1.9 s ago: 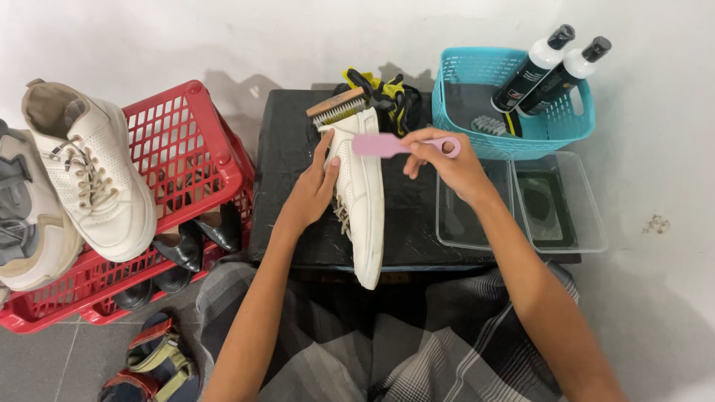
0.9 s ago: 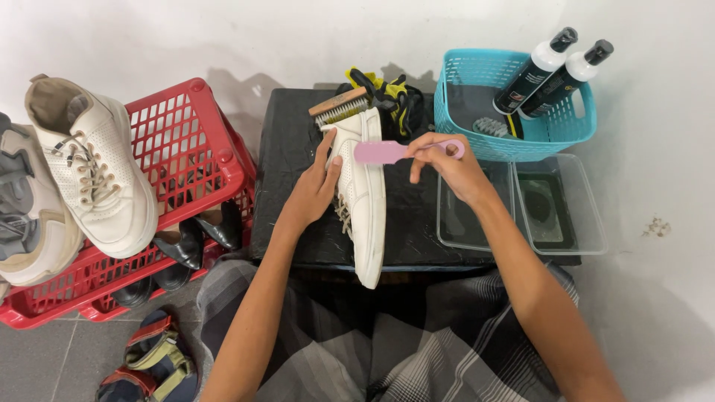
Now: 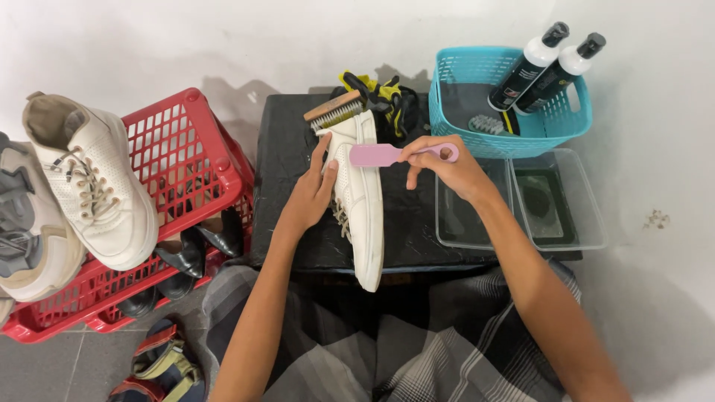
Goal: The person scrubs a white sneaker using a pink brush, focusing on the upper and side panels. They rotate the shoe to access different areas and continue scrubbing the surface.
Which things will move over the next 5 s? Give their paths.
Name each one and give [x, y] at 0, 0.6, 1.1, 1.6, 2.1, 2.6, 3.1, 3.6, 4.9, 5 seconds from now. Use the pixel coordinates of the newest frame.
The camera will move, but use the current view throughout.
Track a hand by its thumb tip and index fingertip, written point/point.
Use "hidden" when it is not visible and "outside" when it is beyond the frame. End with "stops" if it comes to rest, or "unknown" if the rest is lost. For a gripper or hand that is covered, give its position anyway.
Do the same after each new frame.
left hand: [334, 164]/[329, 136] [334, 163]/[329, 137] [333, 164]/[328, 136] [333, 164]/[328, 137] [332, 164]/[329, 138] [333, 164]/[328, 137] [332, 164]/[329, 138] [332, 163]/[328, 138] [338, 158]/[333, 137] [345, 154]/[334, 133]
right hand: [409, 159]/[399, 159] [399, 164]/[387, 159] [402, 155]/[389, 148] [402, 155]/[391, 149] [400, 152]/[389, 145] [397, 151]/[385, 139] [393, 156]/[388, 148] [404, 148]/[400, 157] [393, 165]/[394, 176] [396, 163]/[396, 169]

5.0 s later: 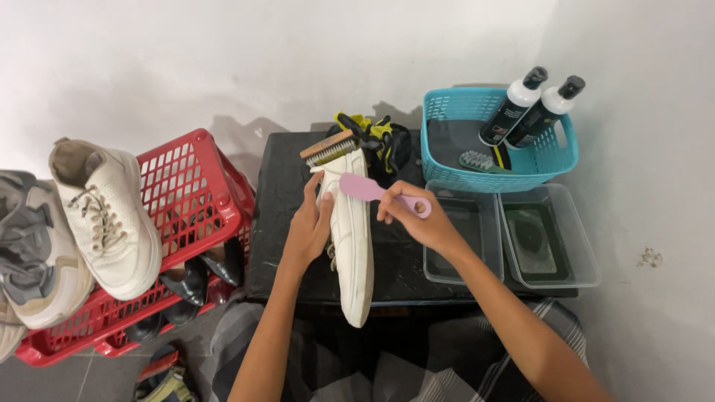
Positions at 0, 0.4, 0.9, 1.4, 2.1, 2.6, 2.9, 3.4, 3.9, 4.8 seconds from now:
pink brush: [381, 193] [386, 192] [386, 181] [382, 186] [384, 180] [383, 182] [383, 175] [384, 177] [381, 193] [383, 192]
left hand: [332, 194]/[324, 173] [348, 201]/[323, 171] [332, 199]/[322, 171] [328, 200]/[321, 174] [343, 207]/[323, 171] [351, 218]/[322, 171] [341, 209]/[321, 171] stops
right hand: [379, 202]/[380, 208] [391, 197]/[379, 193] [395, 168]/[382, 185] [392, 170]/[384, 190] [382, 176]/[379, 192] [383, 172]/[378, 191] [384, 171]/[375, 181] [383, 172]/[374, 180] [382, 185]/[378, 199] [383, 190]/[376, 195]

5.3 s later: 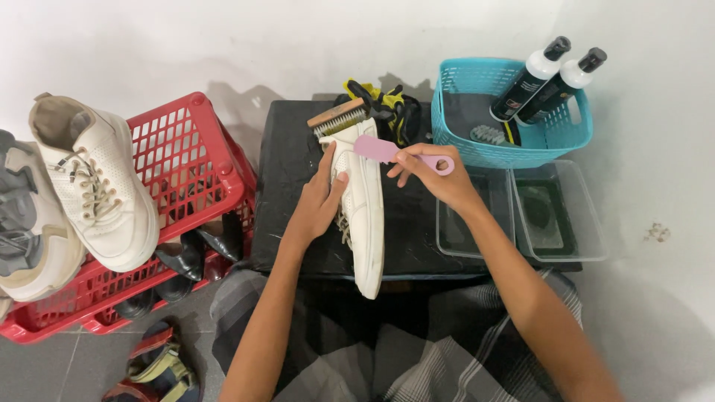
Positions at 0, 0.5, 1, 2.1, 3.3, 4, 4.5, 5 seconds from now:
left hand: [346, 170]/[335, 140] [344, 168]/[336, 140] [346, 167]/[337, 141] [346, 169]/[336, 142] [340, 170]/[335, 143] [339, 173]/[336, 143] [343, 174]/[339, 143] [337, 172]/[343, 164]
right hand: [398, 157]/[391, 160] [396, 159]/[391, 160] [396, 160]/[389, 165] [399, 159]/[392, 161] [394, 163]/[386, 165] [394, 168]/[385, 168] [395, 172]/[387, 171] [398, 172]/[389, 171]

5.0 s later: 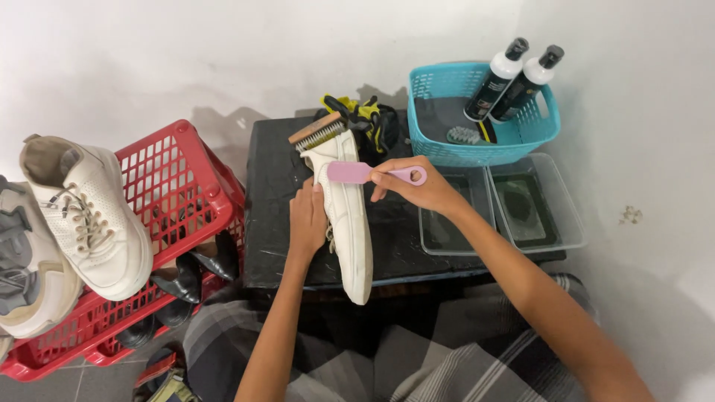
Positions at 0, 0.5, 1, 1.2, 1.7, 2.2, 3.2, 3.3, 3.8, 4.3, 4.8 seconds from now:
pink brush: [372, 173] [374, 172] [375, 168] [376, 163] [376, 166] [373, 156] [377, 159] [379, 155] [376, 168] [376, 161] [383, 145]
left hand: [317, 184]/[323, 176] [316, 184]/[327, 182] [316, 185]/[328, 178] [315, 186]/[328, 177] [315, 183]/[326, 178] [316, 187]/[325, 184] [314, 185]/[323, 181] [313, 185]/[324, 181] [313, 185]/[323, 181] [297, 182]/[300, 164] [375, 193]/[314, 142]
right hand: [372, 180]/[364, 180] [374, 184]/[365, 176] [391, 182]/[374, 168] [394, 177]/[375, 156] [389, 175]/[376, 157] [380, 163]/[369, 138] [385, 168]/[375, 150] [389, 162]/[380, 146] [388, 175]/[379, 158] [384, 166]/[375, 149] [392, 155]/[385, 136]

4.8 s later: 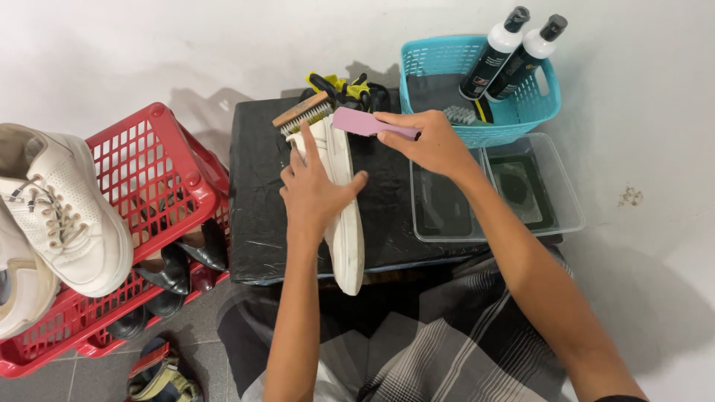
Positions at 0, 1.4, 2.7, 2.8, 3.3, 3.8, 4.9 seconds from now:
white sneaker: [338, 201] [334, 167] [340, 171] [340, 173] [336, 186] [339, 188] [342, 190]
pink brush: [373, 125] [366, 121] [366, 113] [359, 116] [354, 122] [341, 125] [344, 145]
left hand: [366, 177]/[299, 124] [307, 163]/[272, 128] [315, 138]/[286, 125] [317, 137]/[283, 124] [297, 142]/[300, 129] [327, 164]/[303, 130] [328, 173]/[306, 138]
right hand: [383, 136]/[375, 116] [357, 158]/[374, 165] [346, 170]/[381, 160] [343, 175]/[377, 162] [350, 146]/[367, 165] [353, 131]/[339, 116] [359, 153]/[349, 136]

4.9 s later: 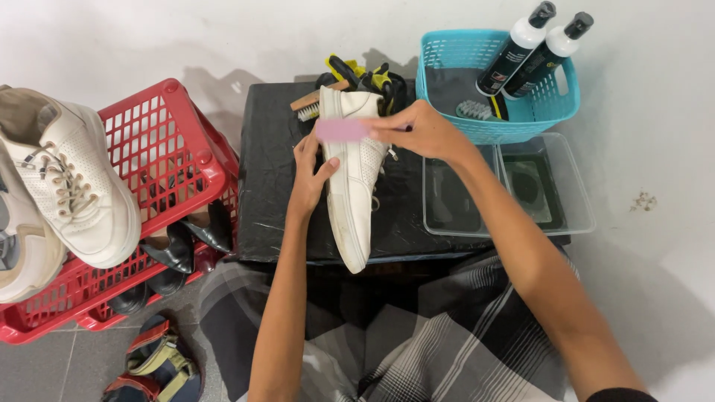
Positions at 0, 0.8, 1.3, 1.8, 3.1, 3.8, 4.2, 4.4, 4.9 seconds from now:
pink brush: [357, 130] [363, 138] [463, 150] [458, 168] [362, 115] [361, 119] [358, 110] stops
right hand: [372, 139]/[364, 121] [378, 141]/[369, 128] [482, 143]/[472, 140] [469, 168]/[463, 156] [373, 125]/[365, 108] [373, 124]/[364, 109] [371, 115]/[359, 103] stops

